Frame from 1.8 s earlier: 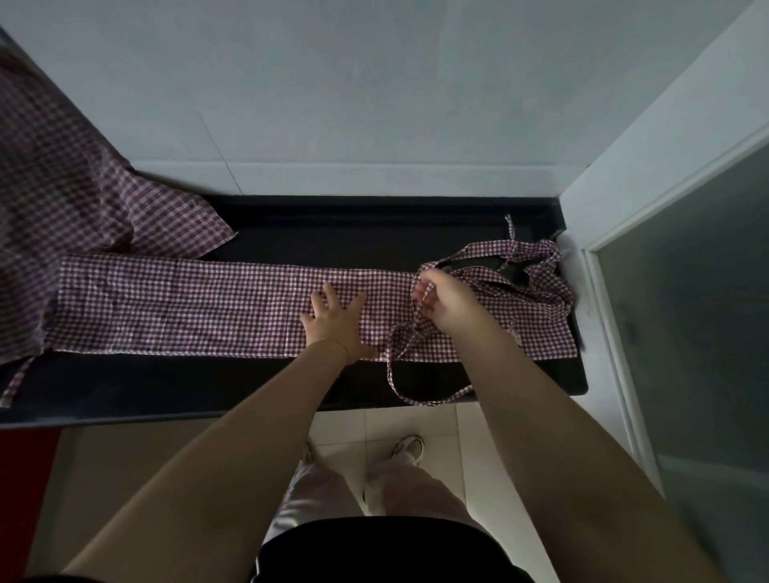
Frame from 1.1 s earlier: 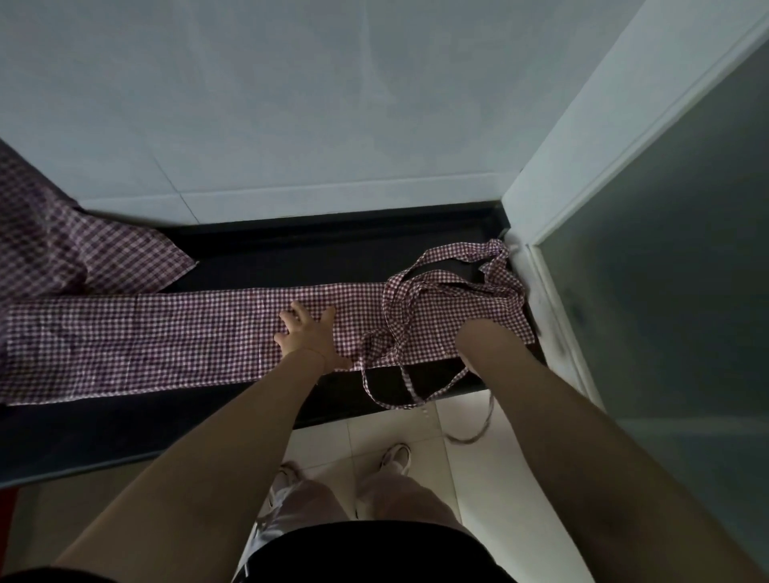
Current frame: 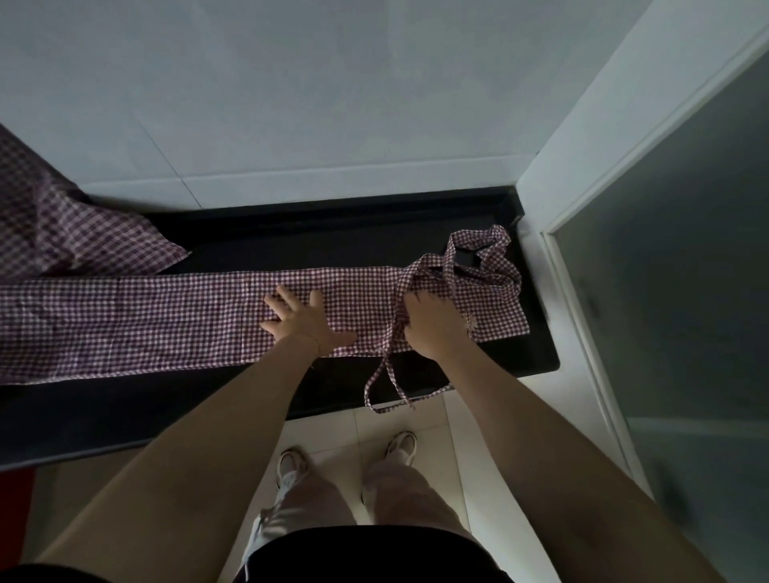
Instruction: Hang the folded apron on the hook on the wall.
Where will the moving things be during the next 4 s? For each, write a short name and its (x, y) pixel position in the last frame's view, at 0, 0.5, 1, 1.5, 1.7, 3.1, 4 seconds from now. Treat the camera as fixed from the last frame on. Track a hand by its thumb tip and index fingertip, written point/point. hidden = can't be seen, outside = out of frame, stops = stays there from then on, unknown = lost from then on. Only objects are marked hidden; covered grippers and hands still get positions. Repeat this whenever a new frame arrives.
red and white checkered apron: (270, 317) (258, 313) (260, 315) (263, 309) (254, 307) (266, 305) (272, 303)
left hand: (355, 335)/(312, 288) (366, 326)/(367, 286) (358, 326)/(356, 285) (346, 322)/(349, 280) (339, 306)/(330, 279) (386, 327)/(355, 273) (399, 306)/(359, 272)
right hand: (408, 318)/(408, 304) (408, 291)/(389, 264) (493, 274)/(491, 272) (471, 282)/(469, 270) (493, 295)/(501, 276) (462, 280)/(485, 280) (507, 306)/(498, 279)

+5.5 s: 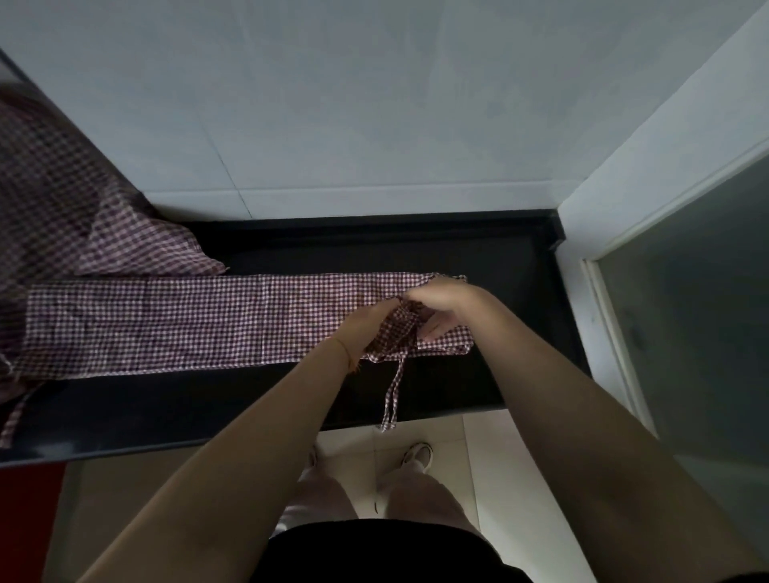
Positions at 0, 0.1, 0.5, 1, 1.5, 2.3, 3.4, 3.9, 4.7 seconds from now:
red and white checkered apron: (250, 321) (248, 321) (254, 321) (265, 320) (269, 319) (316, 312) (343, 317) (333, 324) (451, 301)
left hand: (398, 296)/(400, 316) (420, 307)/(405, 316) (337, 303)/(318, 285) (384, 307)/(376, 288) (419, 323)/(416, 290) (413, 321)/(399, 286) (165, 314)/(142, 319) (171, 307)/(174, 308) (378, 260)/(384, 273)
right hand: (406, 302)/(414, 313) (418, 303)/(417, 311) (468, 313)/(472, 309) (454, 322)/(473, 309) (429, 320)/(436, 296) (487, 319)/(492, 288) (269, 354)/(281, 302) (247, 332)/(265, 316) (519, 258)/(519, 270)

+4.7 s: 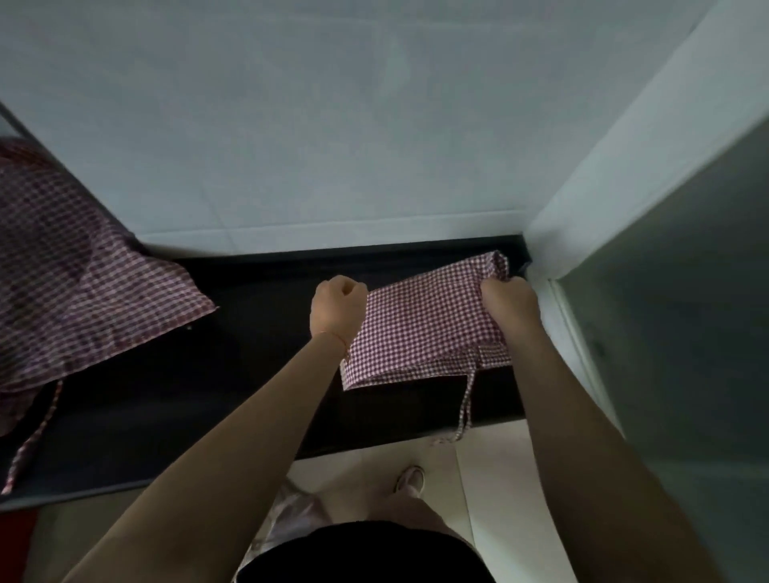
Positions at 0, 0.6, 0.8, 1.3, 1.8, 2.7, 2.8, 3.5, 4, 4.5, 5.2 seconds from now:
red and white checkered apron: (427, 322) (446, 334) (445, 335) (418, 348) (415, 364) (411, 347) (412, 349) (420, 341) (416, 345) (429, 250) (411, 352)
left hand: (358, 287)/(363, 298) (433, 330)/(421, 301) (436, 330)/(422, 300) (390, 329)/(373, 310) (350, 330)/(346, 342) (409, 337)/(398, 305) (415, 344)/(401, 310) (349, 325)/(326, 300) (343, 339)/(331, 340) (325, 251)/(330, 264) (406, 344)/(387, 312)
right hand: (486, 280)/(488, 290) (524, 303)/(524, 312) (524, 316)/(526, 315) (491, 319)/(496, 321) (487, 325)/(492, 326) (492, 315)/(494, 326) (495, 316)/(495, 326) (495, 320)/(503, 318) (497, 325)/(502, 326) (523, 243)/(512, 247) (494, 339)/(496, 336)

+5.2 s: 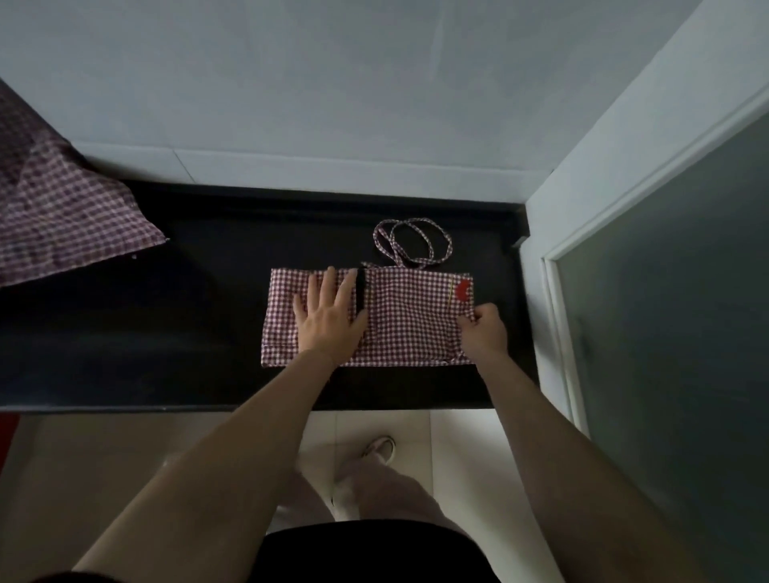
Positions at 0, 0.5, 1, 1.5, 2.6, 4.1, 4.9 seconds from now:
red and white checkered apron: (370, 317) (374, 321) (371, 323) (372, 325) (357, 316) (321, 316) (353, 313)
left hand: (364, 308)/(349, 270) (373, 317)/(371, 284) (401, 344)/(386, 289) (388, 353)/(377, 288) (334, 292)/(327, 264) (293, 326)/(304, 292) (311, 357)/(331, 313)
right hand: (467, 317)/(471, 314) (453, 314)/(452, 294) (434, 314)/(440, 289) (441, 313)/(477, 308) (365, 277)/(372, 271) (304, 378)/(309, 303) (328, 368)/(349, 324)

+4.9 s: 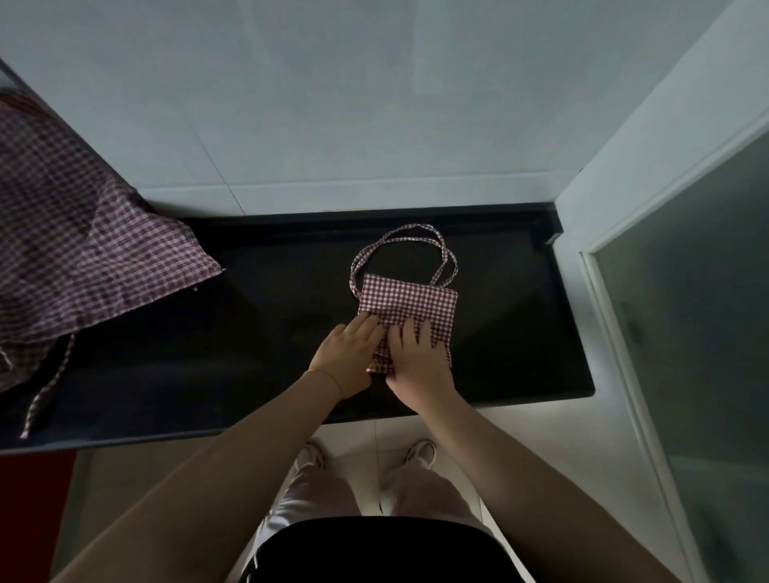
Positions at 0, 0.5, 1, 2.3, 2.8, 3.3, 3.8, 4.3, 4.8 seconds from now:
red and white checkered apron: (405, 321) (405, 311) (409, 310) (337, 230) (192, 146) (151, 9) outside (119, 25) (185, 16)
left hand: (372, 367)/(385, 323) (378, 320)/(374, 312) (379, 290)/(371, 303) (363, 197)/(348, 209) (213, 124)/(230, 106) outside outside outside outside
right hand: (387, 375)/(401, 332) (430, 327)/(431, 322) (440, 304)/(447, 305) (311, 243)/(328, 216) (199, 180)/(184, 43) outside outside outside/(168, 11) outside

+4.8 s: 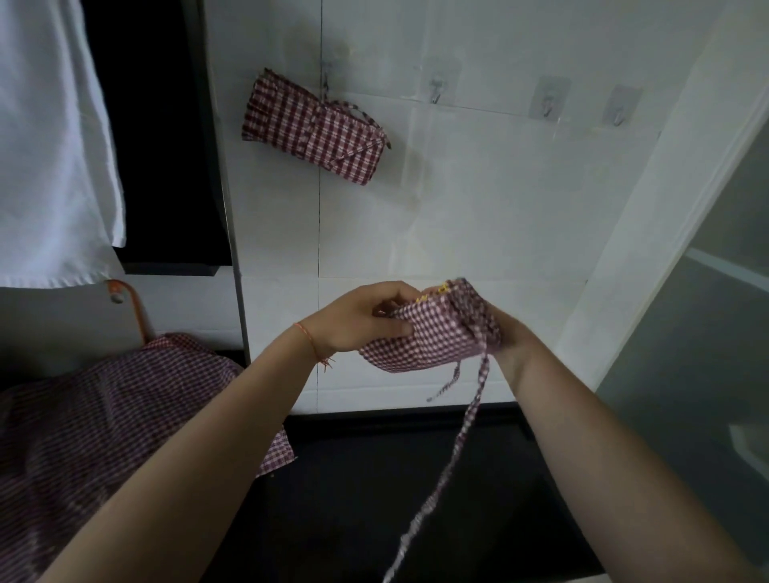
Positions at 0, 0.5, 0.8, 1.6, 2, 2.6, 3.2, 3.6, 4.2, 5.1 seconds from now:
red and white checkered apron: (429, 329) (378, 310) (371, 321) (372, 312) (379, 415) (377, 337) (359, 339) (374, 384) (414, 490) (414, 494)
left hand: (411, 323)/(426, 306) (371, 295)/(367, 283) (365, 302)/(357, 289) (361, 300)/(369, 296) (387, 391)/(401, 382) (369, 328)/(371, 335) (351, 327)/(354, 336) (372, 364)/(373, 365) (411, 470)/(411, 468) (413, 481)/(420, 481)
right hand: (447, 316)/(429, 309) (439, 281)/(420, 310) (422, 300)/(403, 312) (393, 333)/(405, 361) (401, 362)/(416, 377) (476, 305)/(467, 294) (397, 351)/(395, 366) (377, 362)/(382, 378) (417, 468)/(412, 477) (416, 462)/(419, 475)

